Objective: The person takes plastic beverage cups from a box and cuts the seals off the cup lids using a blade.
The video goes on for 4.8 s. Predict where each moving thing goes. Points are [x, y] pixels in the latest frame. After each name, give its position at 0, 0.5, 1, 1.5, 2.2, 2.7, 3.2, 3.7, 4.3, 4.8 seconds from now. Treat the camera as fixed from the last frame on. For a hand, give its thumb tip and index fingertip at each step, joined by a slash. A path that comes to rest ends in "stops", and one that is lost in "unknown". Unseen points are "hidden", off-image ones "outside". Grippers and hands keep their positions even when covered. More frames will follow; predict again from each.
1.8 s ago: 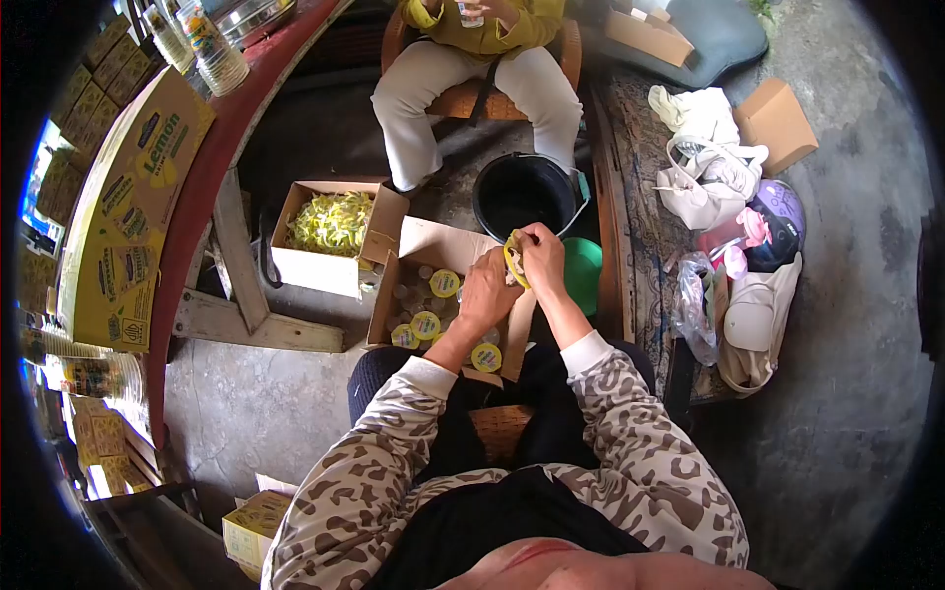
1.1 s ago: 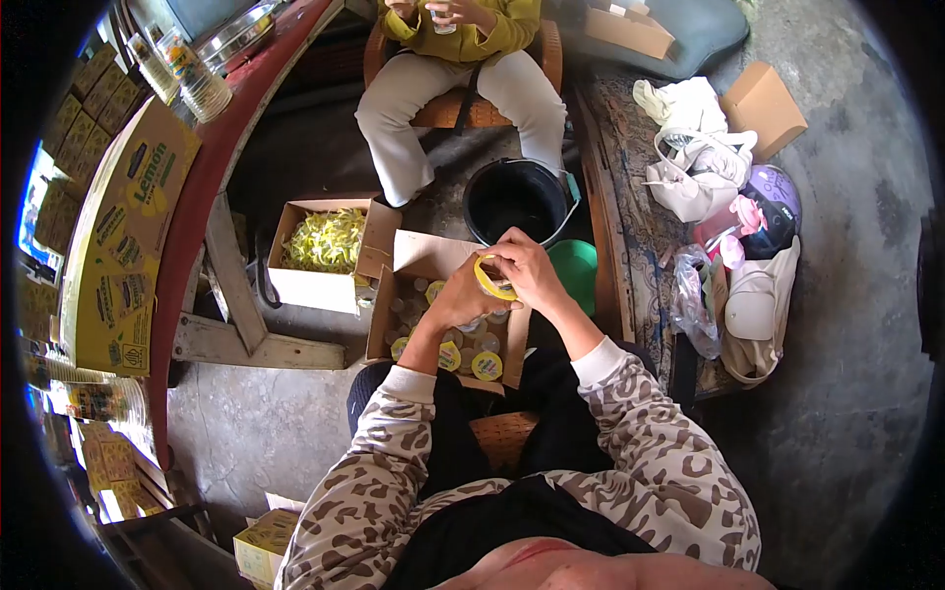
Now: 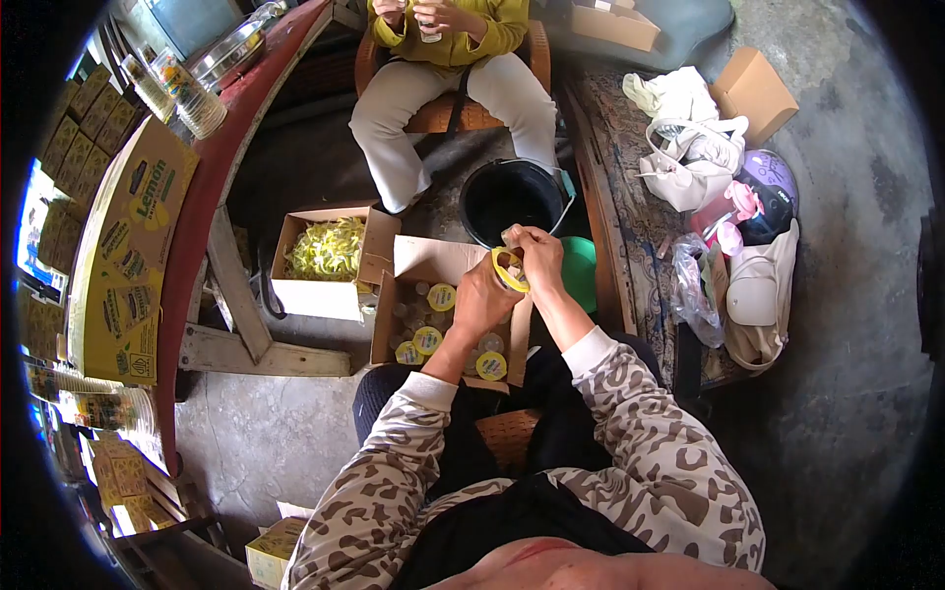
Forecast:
clear plastic cup with yellow rim: [506, 273] [487, 271] [494, 282] [498, 281] [491, 281] [494, 272] [494, 277] [484, 273] [489, 283] [497, 276]
torn yellow lid seal: [512, 260] [489, 265] [495, 275] [501, 276] [542, 219] [535, 224] [528, 230] [521, 236] hidden hidden
left hand: [528, 286]/[507, 258] [506, 286]/[486, 256] [516, 299]/[505, 273] [513, 300]/[503, 278] [504, 291]/[482, 259] [516, 287]/[486, 257] [517, 291]/[485, 262] [506, 288]/[478, 255] [505, 297]/[480, 264] [506, 297]/[489, 276]
right hand: [514, 226]/[508, 233] [524, 236]/[514, 232] [496, 273]/[501, 259] [495, 268]/[502, 263] [548, 213]/[542, 224] [511, 250]/[516, 247] [499, 267]/[504, 255] [523, 238]/[509, 232] [490, 272]/[494, 264] [489, 258]/[501, 262]

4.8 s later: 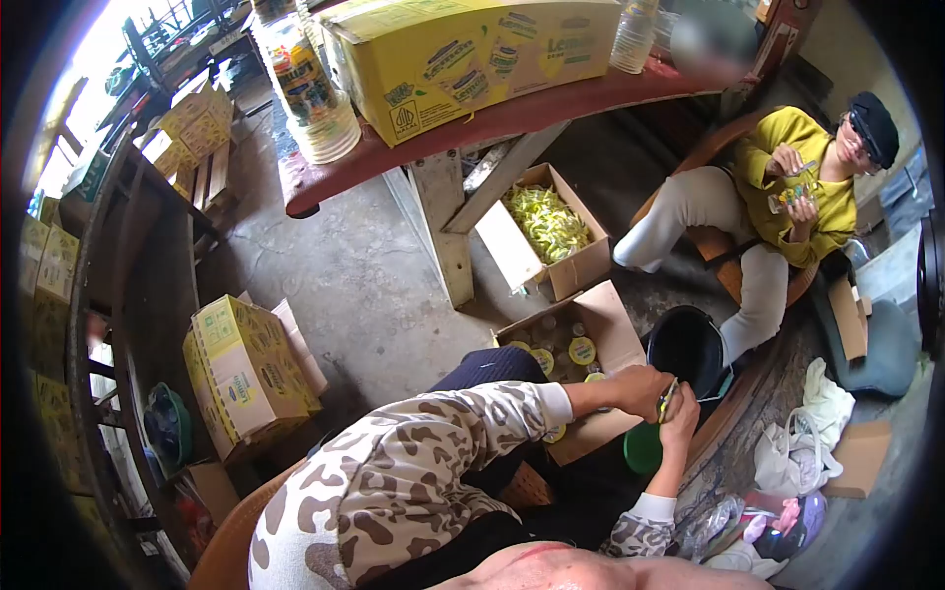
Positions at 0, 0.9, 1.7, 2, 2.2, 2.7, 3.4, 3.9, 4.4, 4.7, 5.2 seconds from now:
clear plastic cup with yellow rim: [663, 400] [667, 380] [656, 394] [661, 395] [664, 403] [664, 413] [665, 376] [661, 374] [672, 373] [675, 382] [667, 397]
left hand: [653, 418]/[658, 393] [668, 400]/[673, 365] [648, 416]/[660, 386] [660, 411]/[666, 383] [659, 412]/[672, 391] [660, 417]/[678, 398] [663, 396]/[675, 363] [665, 395]/[672, 367] [676, 394]/[685, 359] [671, 402]/[689, 362] [664, 415]/[681, 387]
right hand: [677, 387]/[674, 394] [697, 393]/[689, 384] [663, 390]/[671, 390] [673, 382]/[672, 387] [690, 383]/[678, 388] [689, 387]/[683, 392] [673, 389]/[669, 384] [667, 388]/[668, 389] [697, 385]/[688, 391] [685, 392]/[692, 398] [691, 398]/[691, 402]

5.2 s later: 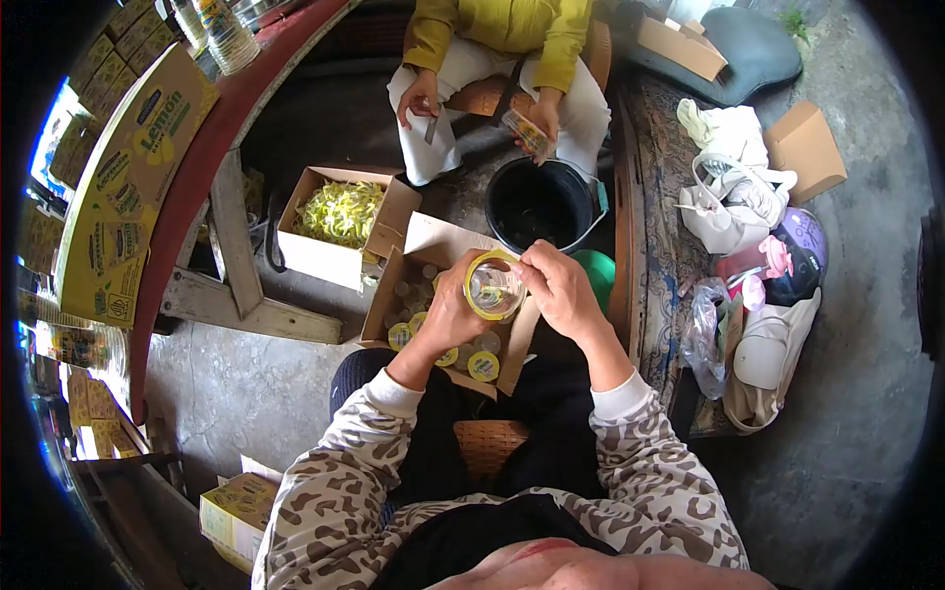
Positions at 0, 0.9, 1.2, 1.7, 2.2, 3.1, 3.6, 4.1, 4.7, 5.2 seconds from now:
clear plastic cup with yellow rim: [493, 286] [480, 261] [508, 235] [537, 234] [516, 240] [467, 234] [471, 224] [343, 208] [344, 209] [350, 200]
torn yellow lid seal: hidden hidden hidden hidden hidden [523, 259] [471, 294] [346, 222] [334, 222] hidden
left hand: [511, 302]/[501, 265] [508, 273]/[488, 237] [479, 231]/[443, 208] [467, 233]/[455, 219] [467, 234]/[463, 226] [488, 252]/[474, 208] [490, 248]/[462, 201] [368, 196]/[345, 193] [364, 202]/[343, 198] [381, 199]/[365, 193]
right hand: [519, 267]/[527, 268] [483, 312]/[489, 271] [495, 273]/[508, 260] [526, 247]/[536, 273] [506, 253]/[514, 272] [522, 240]/[508, 236] [465, 283]/[461, 279] [338, 217]/[333, 213] [327, 211]/[326, 209] [468, 284]/[466, 270]

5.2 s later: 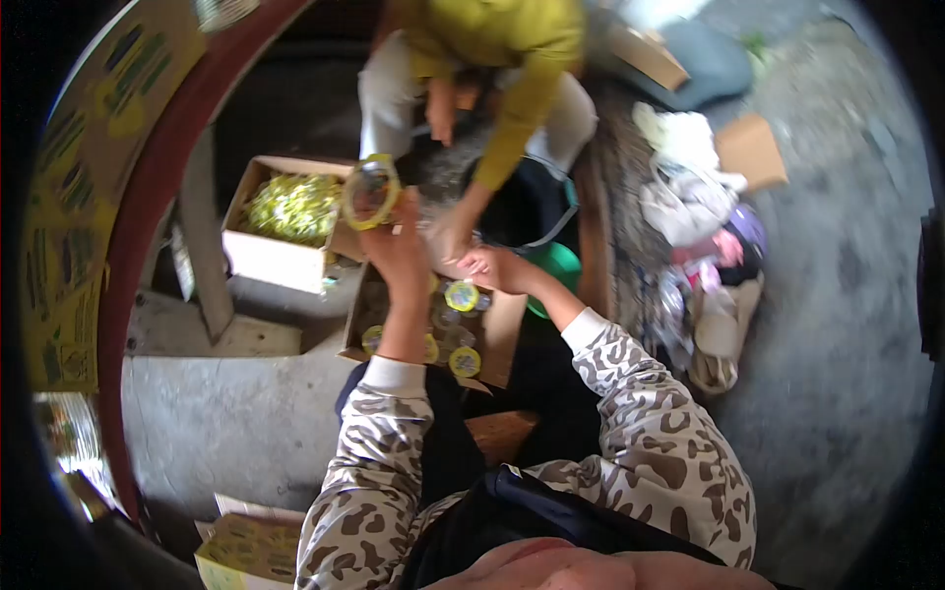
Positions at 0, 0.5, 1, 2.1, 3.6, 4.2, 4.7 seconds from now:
clear plastic cup with yellow rim: [371, 193] [438, 214] [463, 212] [506, 269] [491, 277] [486, 271] [500, 275]
thin metal blade: hidden [646, 256] [660, 270] [550, 262] [543, 275] [541, 274] [531, 253]
left hand: [411, 193]/[387, 186] [473, 223]/[455, 207] [496, 231]/[467, 204] [528, 289]/[506, 249] [516, 289]/[497, 261] [510, 287]/[493, 261] [521, 291]/[503, 261]
right hand: [467, 281]/[462, 266] [640, 256]/[647, 255] [633, 269]/[645, 268] [574, 270]/[573, 267] [544, 293]/[546, 283] [541, 298]/[548, 283] [542, 277]/[540, 267]

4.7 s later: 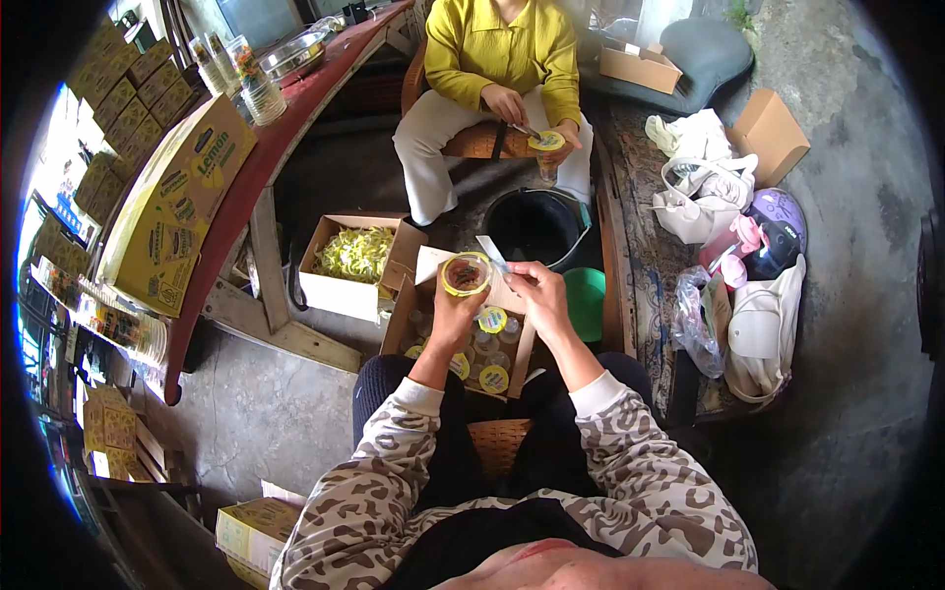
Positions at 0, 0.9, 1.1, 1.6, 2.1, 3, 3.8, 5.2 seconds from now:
thin metal blade: [493, 255] [477, 275] [475, 273] [473, 273] [472, 274] [500, 263] [496, 261] [487, 274]

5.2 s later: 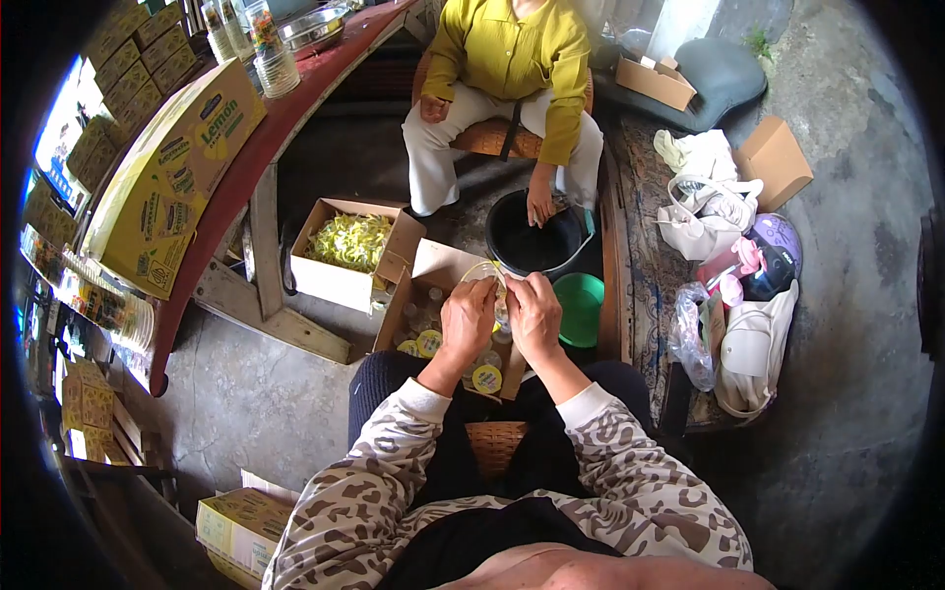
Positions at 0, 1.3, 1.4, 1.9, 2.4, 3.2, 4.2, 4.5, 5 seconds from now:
clear plastic cup with yellow rim: [481, 286] [487, 285] [487, 287] [474, 300] [457, 345] [482, 348] [493, 351] stops
thin metal blade: [501, 276] [506, 277] [505, 279] [502, 288] [507, 334] [511, 329] [531, 347] [531, 343] [526, 327]
left hand: [493, 289]/[491, 280] [494, 294]/[495, 285] [494, 296]/[495, 287] [487, 306]/[484, 298] [474, 358]/[470, 346] [496, 365]/[497, 357] [500, 375]/[497, 352] [499, 368]/[482, 330] [500, 364]/[477, 327]
right hand: [510, 293]/[507, 278] [515, 285]/[515, 281] [515, 286]/[513, 282] [510, 295]/[512, 289] [521, 354]/[521, 347] [521, 351]/[521, 344] [525, 350]/[527, 346] [532, 346]/[531, 342] [549, 345]/[544, 338]

